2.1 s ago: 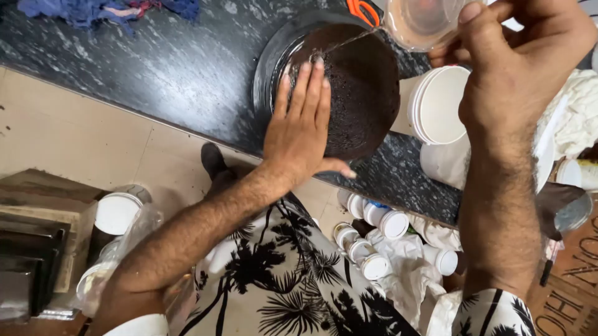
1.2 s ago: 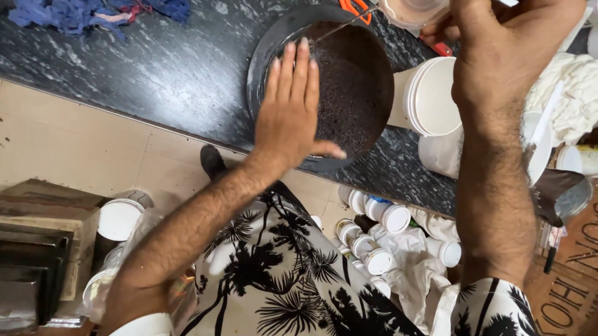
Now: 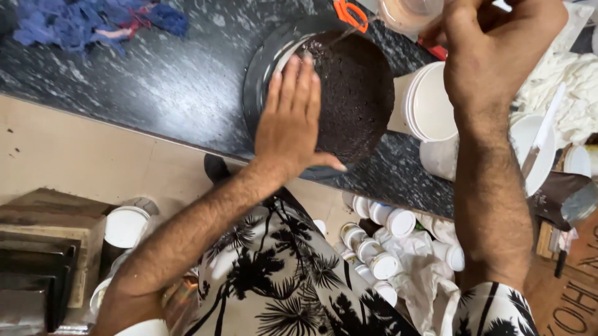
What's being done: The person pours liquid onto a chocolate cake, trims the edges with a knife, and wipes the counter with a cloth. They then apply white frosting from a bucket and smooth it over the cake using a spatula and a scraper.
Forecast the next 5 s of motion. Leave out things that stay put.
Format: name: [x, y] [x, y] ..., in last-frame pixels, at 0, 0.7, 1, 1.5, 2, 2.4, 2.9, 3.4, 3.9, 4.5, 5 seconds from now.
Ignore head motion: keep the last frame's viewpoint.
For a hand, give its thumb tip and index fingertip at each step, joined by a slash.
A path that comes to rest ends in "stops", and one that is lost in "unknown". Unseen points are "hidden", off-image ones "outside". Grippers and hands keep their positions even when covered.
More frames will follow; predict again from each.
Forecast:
small clear plastic cup: [411, 11] [434, 19] [465, 49] [452, 91] [397, 90] [418, 28] [404, 99] [495, 97] [434, 103] [395, 104] [438, 98]
small white plastic bucket: [430, 101] [430, 101] [430, 101] [430, 101] [430, 101] [430, 101] [430, 101] [430, 101] [430, 101] [439, 107] [398, 93]
left hand: [341, 171]/[311, 73] [354, 135]/[342, 34] [360, 135]/[343, 37] [356, 158]/[320, 65] [337, 137]/[279, 59] [347, 130]/[307, 33] [339, 181]/[301, 101] [349, 177]/[325, 95] [404, 132]/[357, 108] [385, 143]/[374, 90] [406, 155]/[373, 117]
right hand: outside/[455, 8] [490, 2]/[472, 20] [505, 60]/[502, 46] [481, 101]/[491, 87] [429, 96]/[435, 78] [456, 26]/[462, 5] [419, 122]/[425, 125] [503, 116]/[513, 111] [443, 114]/[457, 105] [396, 101]/[399, 83] [455, 113]/[461, 95]

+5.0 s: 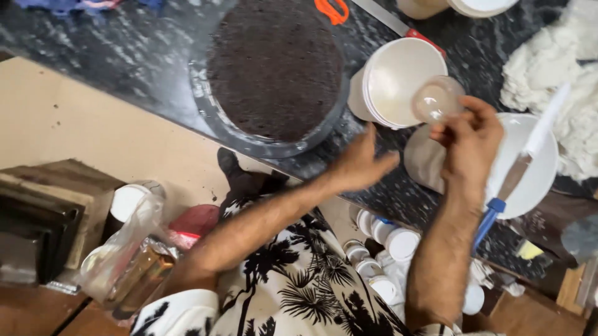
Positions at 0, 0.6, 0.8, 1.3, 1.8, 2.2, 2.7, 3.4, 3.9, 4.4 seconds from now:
small clear plastic cup: [437, 100] [417, 46] [423, 36] [432, 5] [414, 62] [424, 11] [441, 66] [422, 9] [445, 76] [396, 41]
left hand: [400, 154]/[371, 115] [316, 125]/[266, 43] [318, 124]/[267, 42] [317, 91]/[254, 10] [316, 131]/[257, 58] [321, 97]/[258, 17] [324, 148]/[267, 68] [326, 103]/[289, 10] [333, 177]/[322, 95] [337, 127]/[284, 55]
right hand: [454, 116]/[461, 99] [416, 43]/[419, 22] [413, 26]/[417, 8] outside [401, 48]/[403, 29] outside [429, 59]/[436, 39] outside [434, 60]/[438, 46] [391, 32]/[391, 16]

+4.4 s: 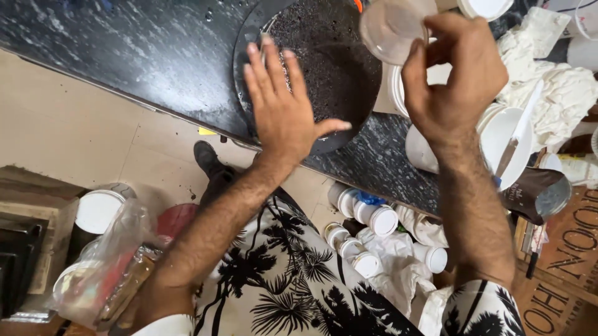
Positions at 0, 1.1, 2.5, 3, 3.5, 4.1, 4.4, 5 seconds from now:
small clear plastic cup: [394, 30] [472, 78] [385, 80] stops
round chocolate cake: [320, 65] [320, 65] [320, 65] [320, 65] [229, 61] [296, 69] [280, 60] [255, 48]
round grey cake turntable: [306, 73] [306, 73] [306, 73] [306, 73] [226, 71] [287, 76] [274, 69] [246, 54]
long knife with dark wooden handle: hidden [449, 193] [449, 193] [420, 197] [389, 201] [380, 190] [380, 134] [364, 54]
left hand: [347, 128]/[288, 52] [358, 49]/outside [359, 137]/[353, 89] [377, 106]/[372, 51] [200, 17]/outside [262, 42]/outside [263, 77]/[202, 17] [153, 64]/[101, 37]
right hand: [425, 39]/[432, 26] [471, 88]/[481, 86] [365, 159]/[368, 149] [447, 219]/[465, 216] [365, 239]/[371, 235] [328, 237]/[330, 238] [308, 184]/[318, 181] [308, 120]/[317, 97]

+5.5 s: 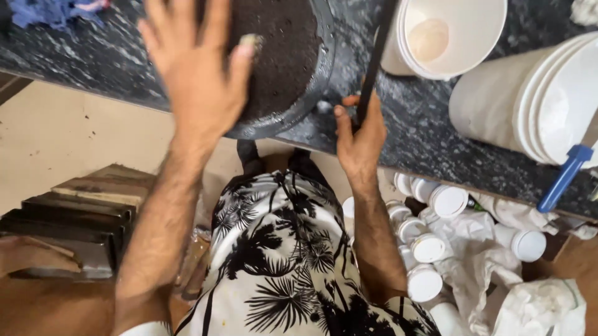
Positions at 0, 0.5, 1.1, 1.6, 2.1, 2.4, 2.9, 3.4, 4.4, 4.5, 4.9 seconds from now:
round chocolate cake: [250, 51] [248, 42] [246, 33] [238, 21] [234, 3] [240, 8] [221, 28] [239, 3] outside stops
round grey cake turntable: [254, 62] [247, 53] [241, 45] [235, 33] [231, 17] [239, 26] [224, 39] [248, 12] outside stops
long knife with dark wooden handle: [377, 52] [389, 85] [337, 85] [328, 96] [333, 114] [289, 55] [321, 41] [325, 16] outside outside outside
right hand: [342, 108]/[361, 82] [372, 153]/[387, 126] [351, 126]/[358, 96] [342, 143]/[351, 116] [346, 158]/[355, 129] [338, 137]/[331, 106] [334, 127]/[346, 99] [322, 123]/[332, 97] [325, 92]/[334, 62] [327, 82]/[336, 52] [325, 80]/[334, 49]

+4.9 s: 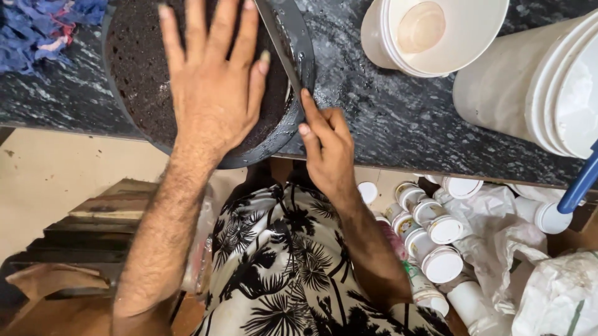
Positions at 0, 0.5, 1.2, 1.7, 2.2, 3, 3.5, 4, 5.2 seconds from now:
round chocolate cake: [198, 65] [192, 65] [193, 64] [187, 66] [189, 68] [180, 66] [181, 66] [185, 60] [180, 63]
round grey cake turntable: [208, 69] [202, 68] [205, 66] [199, 69] [202, 71] [194, 69] stops
left hand: [266, 59]/[247, 7] [262, 44]/outside [267, 67]/[257, 10] [253, 50]/outside [258, 70]/[250, 21] [243, 47]/outside [246, 66]/[240, 22] [243, 54]/[234, 7] [244, 73]/[243, 31]
right hand: [304, 132]/[308, 101] [302, 137]/[307, 106] [304, 129]/[309, 98] [303, 132]/[307, 102] [301, 123]/[304, 92] [299, 126]/[301, 96] [298, 121]/[299, 91] stops

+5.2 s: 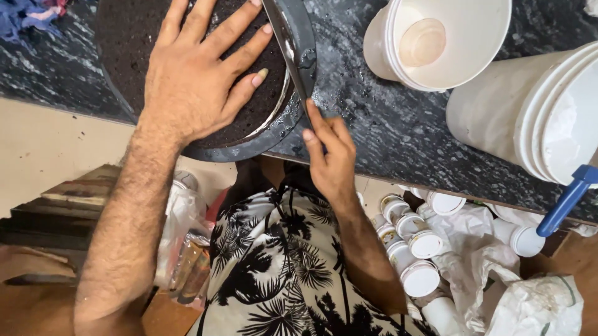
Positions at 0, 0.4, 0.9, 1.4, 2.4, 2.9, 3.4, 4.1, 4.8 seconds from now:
long knife with dark wooden handle: [288, 52] [288, 50] [281, 50] [284, 53] [286, 44] [287, 40] [288, 46] [286, 37] [286, 39]
left hand: [256, 76]/[261, 33] [254, 37]/outside [254, 54]/[250, 9] [252, 40]/outside [264, 58]/[262, 14] [268, 76]/[268, 32] [256, 35]/outside [264, 59]/[261, 15] [262, 38]/outside

